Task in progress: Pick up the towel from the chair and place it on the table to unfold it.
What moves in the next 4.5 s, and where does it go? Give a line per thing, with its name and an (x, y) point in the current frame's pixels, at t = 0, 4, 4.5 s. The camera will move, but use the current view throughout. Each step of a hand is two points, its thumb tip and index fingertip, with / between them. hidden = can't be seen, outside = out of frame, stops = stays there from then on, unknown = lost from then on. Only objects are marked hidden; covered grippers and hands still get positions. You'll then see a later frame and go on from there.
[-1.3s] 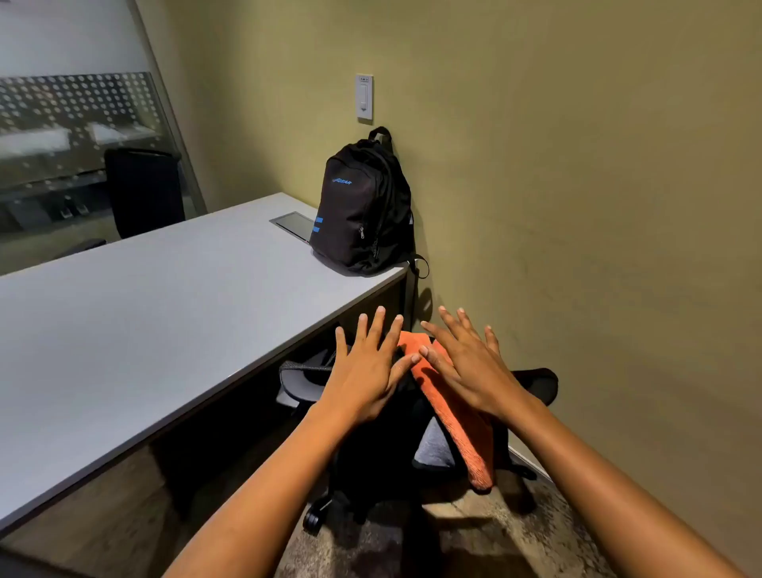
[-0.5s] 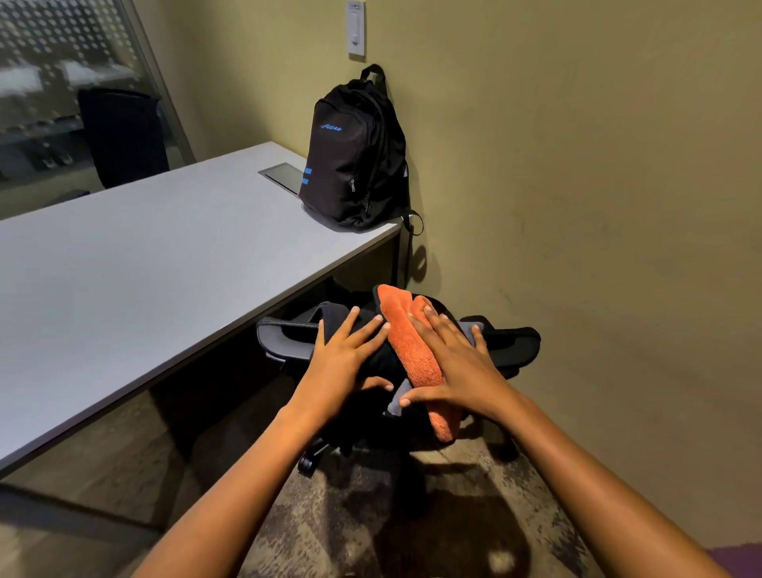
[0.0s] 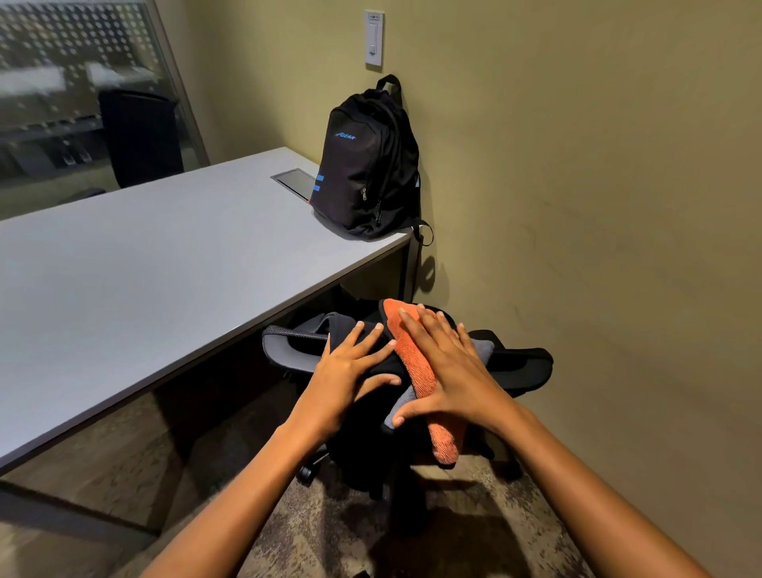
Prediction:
orange and grey towel: (424, 375) hidden outside
black garment: (369, 369) hidden outside

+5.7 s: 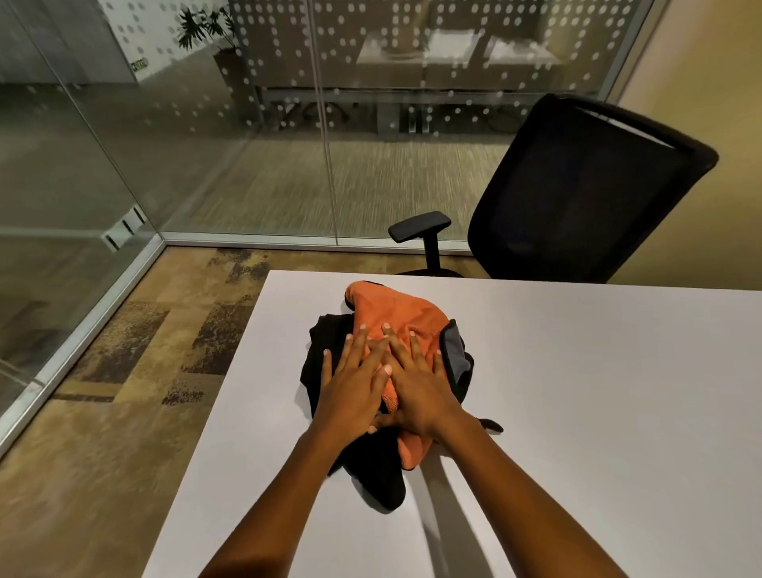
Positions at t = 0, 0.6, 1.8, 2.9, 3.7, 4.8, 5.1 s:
orange and grey towel: (402, 340) (409, 375) (409, 379) (494, 418) outside outside outside
black garment: (333, 381) (352, 415) stops
left hand: (384, 361)/(383, 327) (361, 507)/(320, 438) outside/(357, 528) outside/(516, 446) unknown
right hand: (366, 423)/(376, 332) (378, 548)/(405, 451) (449, 432)/(466, 430) (549, 363)/(479, 305) outside unknown

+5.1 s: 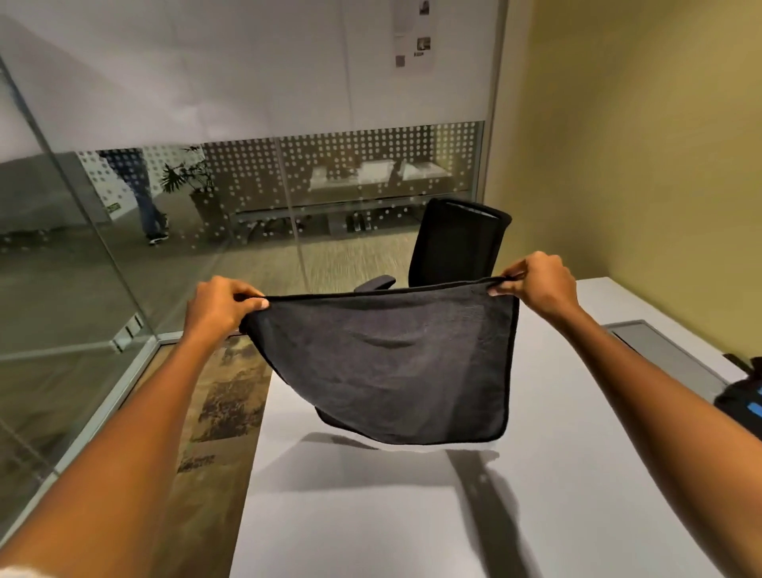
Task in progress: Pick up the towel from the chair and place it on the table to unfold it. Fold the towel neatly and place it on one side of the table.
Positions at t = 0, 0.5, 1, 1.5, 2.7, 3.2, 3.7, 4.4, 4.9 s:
orange and grey towel: (399, 361) (402, 372) (423, 441) (427, 491) (425, 506) stops
left hand: (266, 301)/(263, 297) (283, 336)/(286, 334) (291, 372)/(292, 378) (324, 396)/(341, 392) (399, 558)/(379, 524) (406, 522)/(378, 491) (400, 493)/(381, 457) (409, 506)/(375, 460) (409, 501)/(375, 458)
right hand: (487, 285)/(498, 278) (523, 303)/(525, 303) (553, 327)/(558, 326) (488, 370)/(498, 360) (450, 554)/(449, 500) (449, 559)/(451, 495) (399, 506)/(401, 459) (408, 480)/(399, 444) (441, 438)/(453, 407)

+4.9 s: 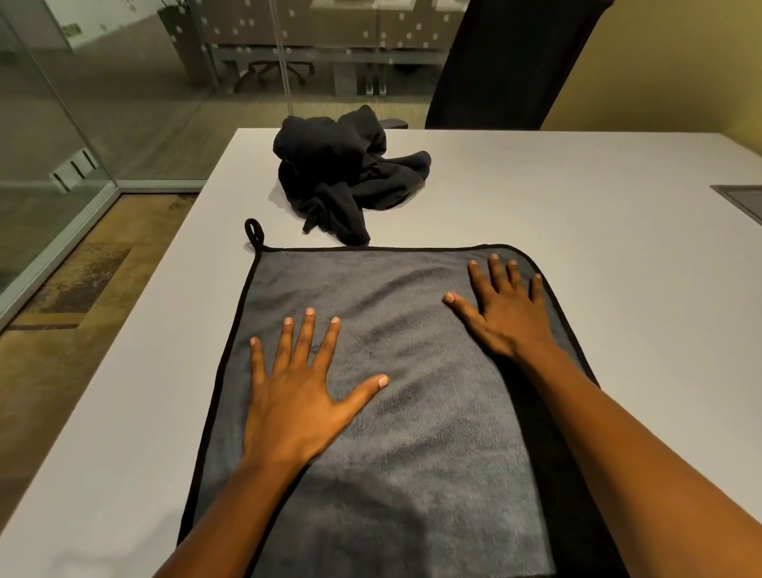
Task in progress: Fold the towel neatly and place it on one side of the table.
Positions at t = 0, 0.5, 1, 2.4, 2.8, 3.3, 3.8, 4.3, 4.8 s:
orange and grey towel: (402, 387) (402, 387) (397, 389) (356, 397) (329, 397) (322, 392) stops
left hand: (380, 377)/(332, 306) (381, 381)/(334, 311) (401, 407)/(380, 358) (297, 441)/(292, 438) (152, 552)/(207, 514) (187, 530)/(208, 509) (286, 467)/(247, 417) (329, 499)/(241, 430) (327, 495)/(232, 419)
right hand: (449, 295)/(474, 258) (483, 421)/(516, 355) (610, 475)/(619, 448) (420, 233)/(417, 223) (270, 271)/(275, 266) (221, 300)/(222, 258) (233, 404)/(228, 354) (295, 299)/(304, 259) (354, 261)/(359, 242)

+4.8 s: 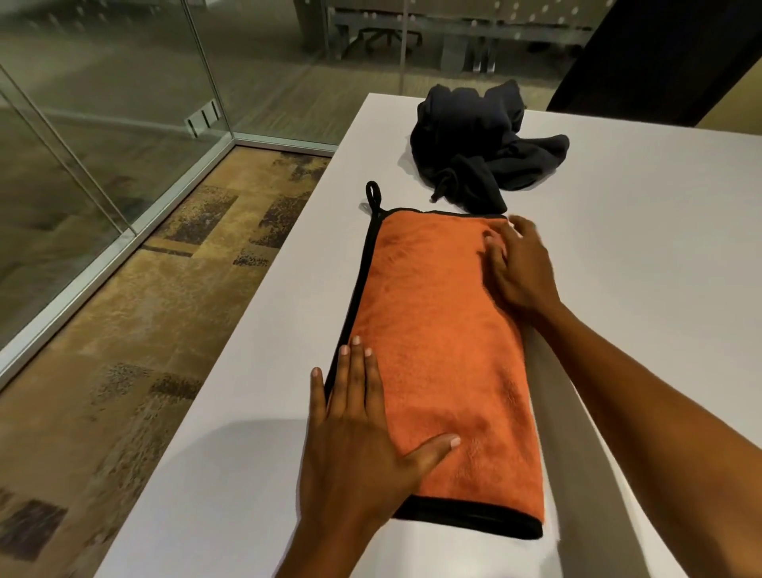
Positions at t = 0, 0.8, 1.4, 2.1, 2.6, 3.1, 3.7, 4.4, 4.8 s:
orange and grey towel: (438, 346) (438, 346) (438, 346) (440, 339) (450, 278) (450, 276) (441, 280) (441, 280) (460, 274)
left hand: (458, 433)/(369, 351) (454, 456)/(370, 358) (448, 459)/(371, 351) (445, 533)/(413, 402) (388, 222)/(376, 206) (397, 202)/(387, 198) (425, 239)/(412, 206) (415, 335)/(417, 276) (395, 272)/(382, 236)
right hand: (489, 234)/(492, 217) (497, 290)/(493, 252) (512, 544)/(482, 486) (532, 411)/(522, 409) (544, 215)/(541, 212) (503, 210)/(513, 219) (435, 243)/(456, 213) (487, 348)/(489, 292) (554, 284)/(545, 279)

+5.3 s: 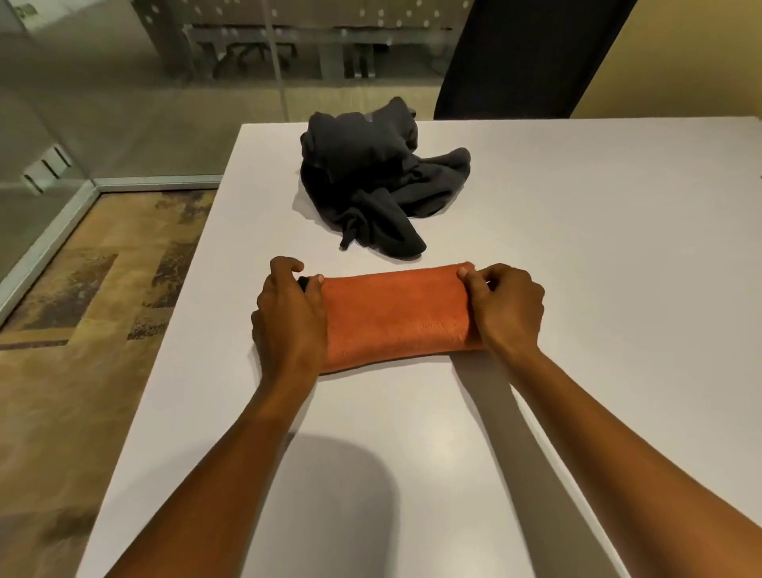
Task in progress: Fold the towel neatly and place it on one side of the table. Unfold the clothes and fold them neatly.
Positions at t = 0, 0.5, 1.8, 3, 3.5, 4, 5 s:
orange and grey towel: (395, 316) (389, 316) (413, 371) outside outside outside hidden
left hand: (309, 273)/(296, 263) (376, 308)/(355, 273) (361, 317)/(313, 341) outside outside outside (384, 160)/(352, 133)
right hand: (471, 257)/(474, 274) (381, 294)/(375, 249) (455, 411)/(471, 355) outside outside outside (429, 172)/(440, 123)

